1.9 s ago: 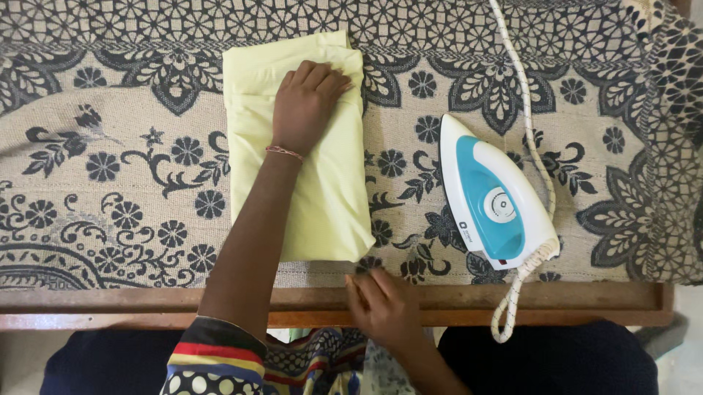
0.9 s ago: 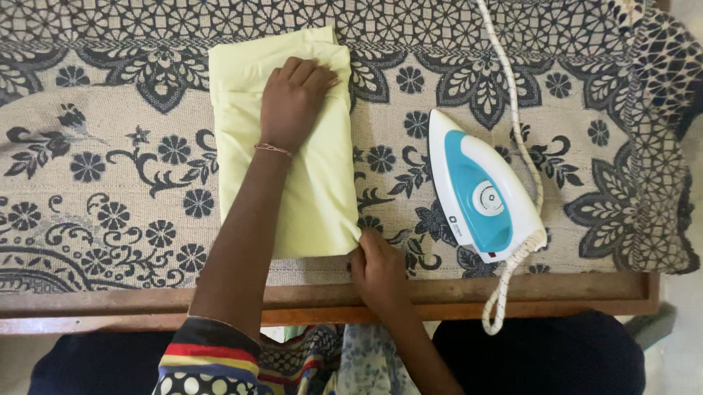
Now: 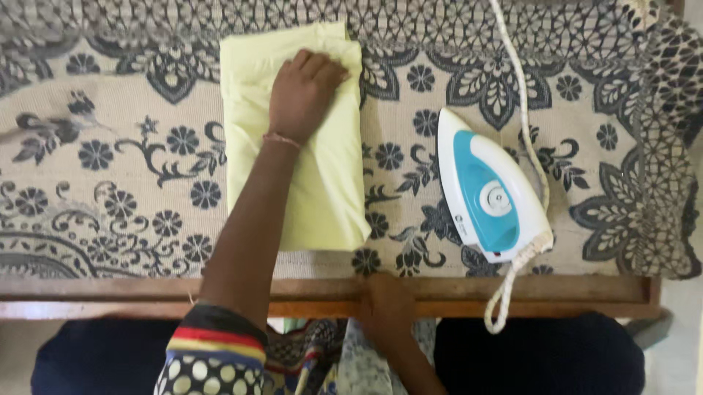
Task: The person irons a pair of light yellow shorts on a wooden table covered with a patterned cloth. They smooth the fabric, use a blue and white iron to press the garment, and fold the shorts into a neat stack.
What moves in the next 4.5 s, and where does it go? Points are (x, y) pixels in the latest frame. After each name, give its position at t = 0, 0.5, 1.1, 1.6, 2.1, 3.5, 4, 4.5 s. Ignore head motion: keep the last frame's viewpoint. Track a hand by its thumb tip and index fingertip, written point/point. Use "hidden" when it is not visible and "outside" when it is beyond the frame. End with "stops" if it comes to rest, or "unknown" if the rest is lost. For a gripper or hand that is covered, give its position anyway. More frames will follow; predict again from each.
light yellow shorts: (295, 138) (295, 138) (305, 133) (310, 130) (317, 217) (309, 149) (315, 147) (310, 152)
left hand: (344, 73)/(340, 67) (276, 248)/(292, 196) (267, 233)/(274, 190) (279, 163)/(282, 182) (275, 225)/(222, 160) (261, 188)/(257, 186) (261, 194)/(253, 200) (209, 169)/(208, 164)
right hand: (360, 282)/(367, 288) (338, 241)/(342, 210) (382, 225)/(335, 194) (291, 248)/(311, 191) (410, 244)/(363, 238) (426, 196)/(430, 187) (427, 184)/(433, 186) (419, 192)/(426, 198)

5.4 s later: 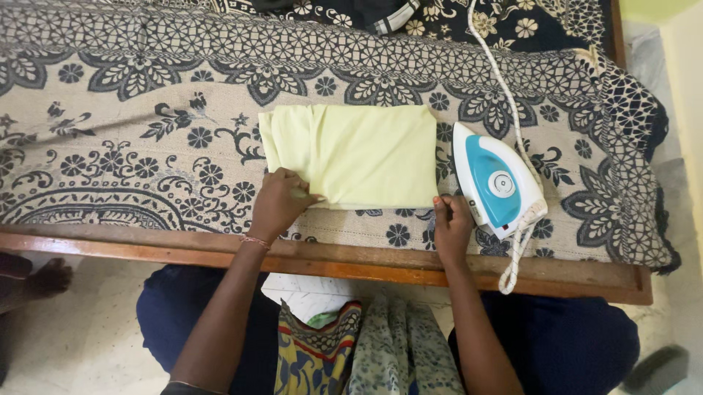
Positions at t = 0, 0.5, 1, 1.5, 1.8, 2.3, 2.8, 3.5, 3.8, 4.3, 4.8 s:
blue and white iron: (498, 180) (498, 180) (498, 180) (509, 194) (469, 168) (397, 141) (410, 145) (440, 145) (455, 179) (392, 160) (389, 158)
left hand: (320, 200)/(304, 192) (327, 202)/(342, 171) (330, 202)/(340, 170) (350, 177)/(339, 139) (336, 167)/(328, 133) (325, 167)/(319, 134) (324, 169)/(316, 138) (323, 166)/(315, 135) (322, 167)/(314, 138) (317, 163)/(316, 140) (318, 163)/(315, 141)
right hand: (436, 198)/(438, 207) (386, 210)/(398, 185) (431, 201)/(432, 171) (526, 206)/(547, 180) (484, 202)/(513, 172) (407, 161)/(419, 121) (421, 164)/(435, 126) (448, 163)/(472, 128) (465, 201)/(490, 167) (401, 180)/(420, 145) (392, 181)/(411, 139)

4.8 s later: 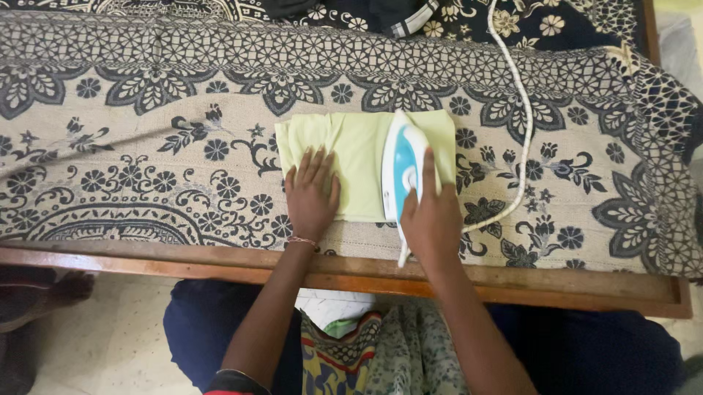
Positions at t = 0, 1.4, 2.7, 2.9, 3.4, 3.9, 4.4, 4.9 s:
blue and white iron: (409, 170) (468, 202) (419, 188) (398, 178) (408, 192) (427, 164) (452, 159) (453, 162)
left hand: (335, 174)/(332, 152) (335, 177)/(333, 155) (337, 223)/(354, 201) (343, 222)/(349, 203) (350, 217)/(342, 180) stops
right hand: (412, 194)/(431, 151) (477, 224)/(504, 182) (426, 214)/(454, 166) (398, 197)/(420, 150) (412, 214)/(433, 167) (434, 179)/(456, 134) (460, 176)/(480, 130) (459, 177)/(472, 129)

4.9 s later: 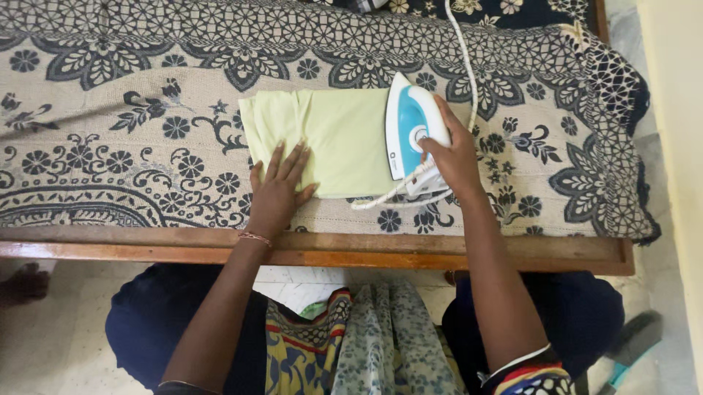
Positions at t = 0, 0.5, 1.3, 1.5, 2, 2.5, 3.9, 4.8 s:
blue and white iron: (416, 132) (416, 128) (416, 128) (416, 128) (414, 130) (410, 131) (409, 136) (406, 149)
right hand: (422, 144)/(433, 97) (422, 208)/(431, 198) (516, 238)/(500, 216) (482, 191)/(488, 169) (427, 172)/(461, 136) (421, 166)/(456, 144) (413, 166)/(446, 130) (412, 170)/(437, 136)

